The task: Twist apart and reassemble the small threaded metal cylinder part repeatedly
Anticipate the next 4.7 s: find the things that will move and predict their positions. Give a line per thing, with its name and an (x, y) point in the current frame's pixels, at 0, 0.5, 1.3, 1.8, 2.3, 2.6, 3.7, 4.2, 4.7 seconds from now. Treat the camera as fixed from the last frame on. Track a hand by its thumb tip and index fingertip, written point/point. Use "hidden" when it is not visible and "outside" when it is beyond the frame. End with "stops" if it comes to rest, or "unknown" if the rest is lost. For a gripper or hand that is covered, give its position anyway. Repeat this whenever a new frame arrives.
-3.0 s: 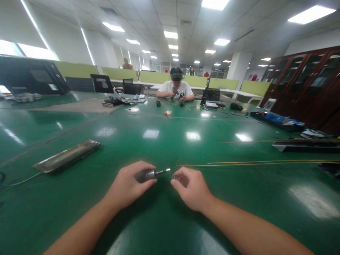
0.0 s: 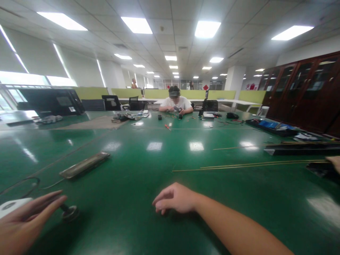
metal cylinder with threaded shaft: (69, 212) (88, 198) (109, 184) (158, 186) (159, 188) stops
right hand: (155, 210)/(152, 207) (154, 213)/(152, 209) (156, 212)/(153, 206) (170, 195)/(169, 173) (170, 194)/(166, 186) (167, 192)/(163, 190) (165, 191)/(165, 191) stops

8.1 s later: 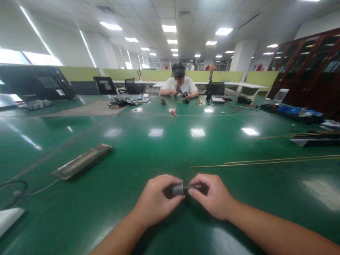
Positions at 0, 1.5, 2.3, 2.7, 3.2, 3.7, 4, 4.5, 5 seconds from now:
metal cylinder with threaded shaft: (179, 190) (176, 188) (174, 186) (173, 186) (172, 185) (167, 179) (159, 169) (149, 182) (104, 199)
small threaded metal fitting: (195, 187) (195, 184) (194, 184) (194, 184) (193, 182) (195, 181) (192, 184) (188, 185) (184, 186)
left hand: (182, 195)/(183, 186) (179, 192)/(180, 184) (176, 192)/(178, 183) (175, 191)/(177, 182) (173, 190)/(175, 181) (170, 184)/(170, 175) (166, 172)/(163, 161) (154, 188)/(150, 178) (109, 200)/(97, 181)
right hand: (190, 191)/(190, 191) (192, 188)/(192, 189) (191, 188)/(191, 188) (191, 188)/(191, 188) (192, 186)/(192, 186) (192, 185)/(192, 186) (189, 189)/(187, 188) (186, 191)/(185, 188) (182, 194)/(179, 189)

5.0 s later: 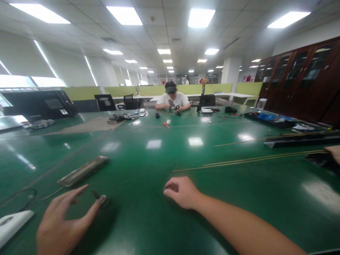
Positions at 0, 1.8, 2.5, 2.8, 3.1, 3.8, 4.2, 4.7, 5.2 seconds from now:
metal cylinder with threaded shaft: (101, 199) hidden hidden (125, 193) (162, 180) (165, 186) stops
small threaded metal fitting: (166, 188) hidden hidden hidden (178, 176) (177, 183) stops
right hand: (164, 194)/(163, 191) (173, 182)/(169, 183) (166, 195)/(166, 194) (168, 196)/(167, 193) (174, 188)/(172, 175) (172, 192)/(169, 185) (171, 188)/(171, 186) stops

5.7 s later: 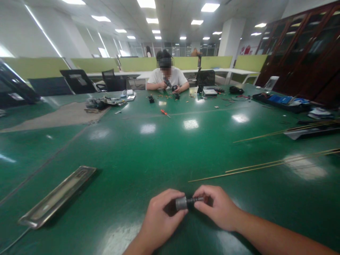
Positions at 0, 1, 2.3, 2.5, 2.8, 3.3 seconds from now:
metal cylinder with threaded shaft: (182, 203) (182, 203) (178, 199) stops
small threaded metal fitting: (199, 199) (199, 199) (200, 193) stops
left hand: (184, 209)/(185, 198) (184, 208)/(185, 198) (181, 204)/(182, 194) (179, 204)/(181, 194) stops
right hand: (196, 206)/(194, 203) (196, 204)/(194, 202) (196, 198)/(195, 196) stops

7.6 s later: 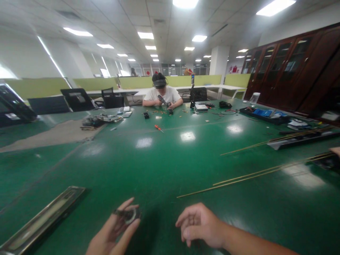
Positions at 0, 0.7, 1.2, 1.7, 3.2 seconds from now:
metal cylinder with threaded shaft: (129, 215) (173, 214) (176, 216) stops
left hand: (136, 222)/(132, 201) (175, 219)/(178, 209) stops
right hand: (182, 240)/(177, 228) (189, 223)/(178, 207) (184, 220)/(182, 217) (182, 217)/(182, 219) (185, 215)/(184, 216)

